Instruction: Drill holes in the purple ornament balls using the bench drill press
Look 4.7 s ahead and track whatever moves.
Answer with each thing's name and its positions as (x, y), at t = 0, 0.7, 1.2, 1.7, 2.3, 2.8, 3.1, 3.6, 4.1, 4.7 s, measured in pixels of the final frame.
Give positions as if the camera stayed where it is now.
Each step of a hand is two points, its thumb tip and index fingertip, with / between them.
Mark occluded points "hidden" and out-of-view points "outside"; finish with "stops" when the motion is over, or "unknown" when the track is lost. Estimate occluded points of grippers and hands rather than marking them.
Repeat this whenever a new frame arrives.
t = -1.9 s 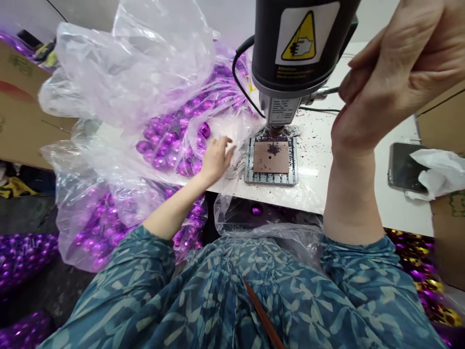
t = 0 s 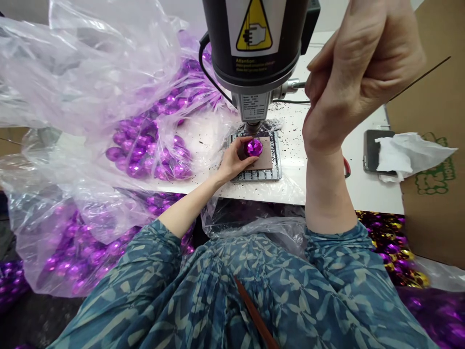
purple ornament ball: (254, 147) (254, 148) (253, 150) (252, 185) hidden hidden hidden hidden hidden hidden
purple ornament ball: hidden hidden hidden hidden hidden hidden (215, 128) (225, 135) (244, 144) (254, 149)
drill press feed lever with red knob: (302, 84) (297, 94) (295, 104) (302, 75) (300, 75) (298, 77) (298, 78) (301, 80) (302, 81) (301, 84)
left hand: (259, 158)/(251, 139) (259, 160)/(252, 141) (260, 160)/(252, 142) (263, 195)/(257, 177) (189, 141)/(187, 136) unknown
right hand: (372, 7)/(303, 32) (336, 82)/(297, 101) (315, 115)/(299, 139) outside/(345, 7) outside/(321, 6) unknown

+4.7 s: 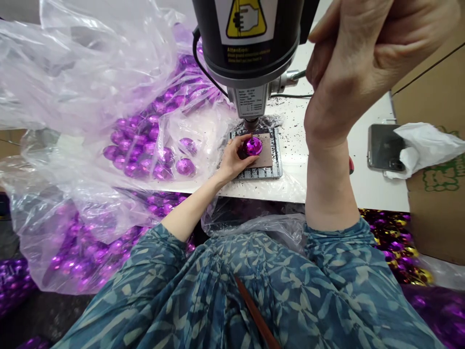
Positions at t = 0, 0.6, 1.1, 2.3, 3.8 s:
purple ornament ball: (187, 146) (187, 146) (187, 146) hidden (251, 144)
drill press feed lever with red knob: (301, 75) (298, 88) (298, 92) (301, 69) (301, 74)
left hand: (257, 157)/(252, 136) (258, 157)/(251, 137) (258, 157)/(251, 136) (195, 141)/(196, 135) (256, 149)/(249, 135)
right hand: outside/(293, 39) (334, 70)/(301, 79) (318, 107)/(298, 133) outside outside/(323, 22)

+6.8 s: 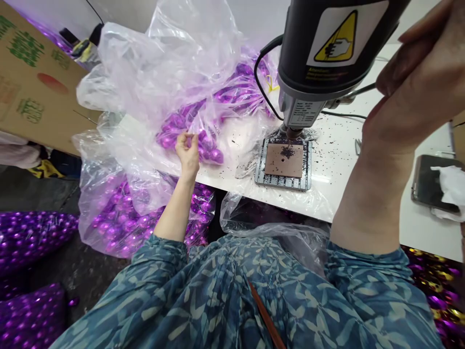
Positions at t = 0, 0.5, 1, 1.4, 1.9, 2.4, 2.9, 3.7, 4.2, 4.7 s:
purple ornament ball: hidden (233, 128) (238, 126) (233, 119) (267, 139) (281, 150) (284, 156) (286, 156) (287, 156) (280, 200)
drill press feed lever with red knob: hidden (367, 90) (365, 91) (368, 91) (367, 93) (372, 95) (373, 96) (363, 105) (354, 115) (366, 91)
left hand: (199, 133)/(196, 137) (188, 134)/(184, 140) (242, 134)/(241, 125) (241, 119)/(239, 113) (264, 134)/(265, 130) (283, 154)/(275, 142) (286, 167)/(283, 149) (288, 169)/(284, 148) (290, 168)/(284, 149) (286, 214)/(286, 197)

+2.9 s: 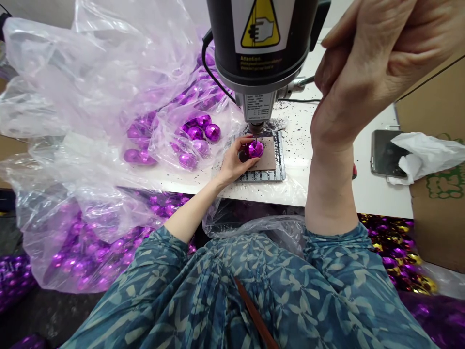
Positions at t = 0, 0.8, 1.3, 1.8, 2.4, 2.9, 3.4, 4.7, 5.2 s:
purple ornament ball: (255, 149) (257, 149) (258, 149) (258, 194) hidden hidden hidden hidden hidden
purple ornament ball: (212, 131) (212, 131) (212, 131) (212, 131) (213, 123) (219, 132) (224, 143) (292, 211) (293, 198)
drill press feed lever with red knob: (309, 80) (305, 92) (304, 102) (312, 75) (310, 77) (310, 77) (310, 78) hidden hidden
left hand: (259, 160)/(253, 142) (262, 162)/(254, 141) (263, 160)/(255, 142) (265, 208)/(263, 190) (219, 127)/(215, 116) (210, 119)/(229, 126) (218, 130)/(238, 129) (258, 176)/(270, 175) (269, 170)/(268, 165)

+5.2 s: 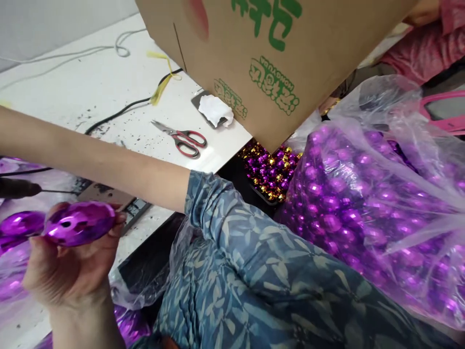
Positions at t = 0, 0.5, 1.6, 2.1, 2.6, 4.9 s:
purple ornament ball: (80, 223) (157, 206) hidden hidden hidden hidden
purple ornament ball: (22, 225) (22, 225) (22, 225) (22, 215) (13, 202) (108, 182)
black tray of purple and gold balls: (269, 172) (269, 172) hidden (268, 164) (268, 167) (102, 206)

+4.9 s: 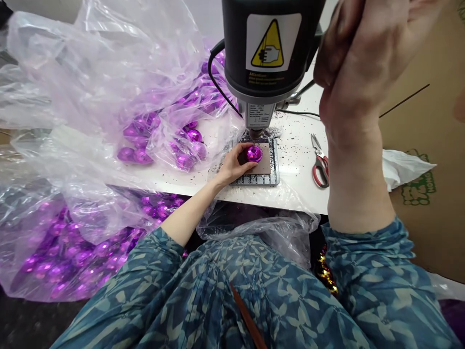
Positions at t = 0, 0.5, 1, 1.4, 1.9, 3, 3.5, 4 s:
purple ornament ball: (254, 153) (254, 154) (254, 154) (252, 153) (240, 209) hidden hidden hidden
purple ornament ball: (193, 137) (193, 137) (193, 137) (193, 137) (193, 137) (245, 147) (254, 153) (254, 153)
drill press feed lever with red knob: hidden (300, 104) (300, 113) (301, 98) (303, 93) (304, 95) (304, 96) (301, 104)
left hand: (258, 163)/(253, 146) (259, 164)/(253, 146) (259, 164)/(253, 147) (258, 164)/(248, 149) (231, 171)/(232, 163) (247, 150)/(241, 139) (255, 163)/(251, 145) (256, 163)/(251, 145)

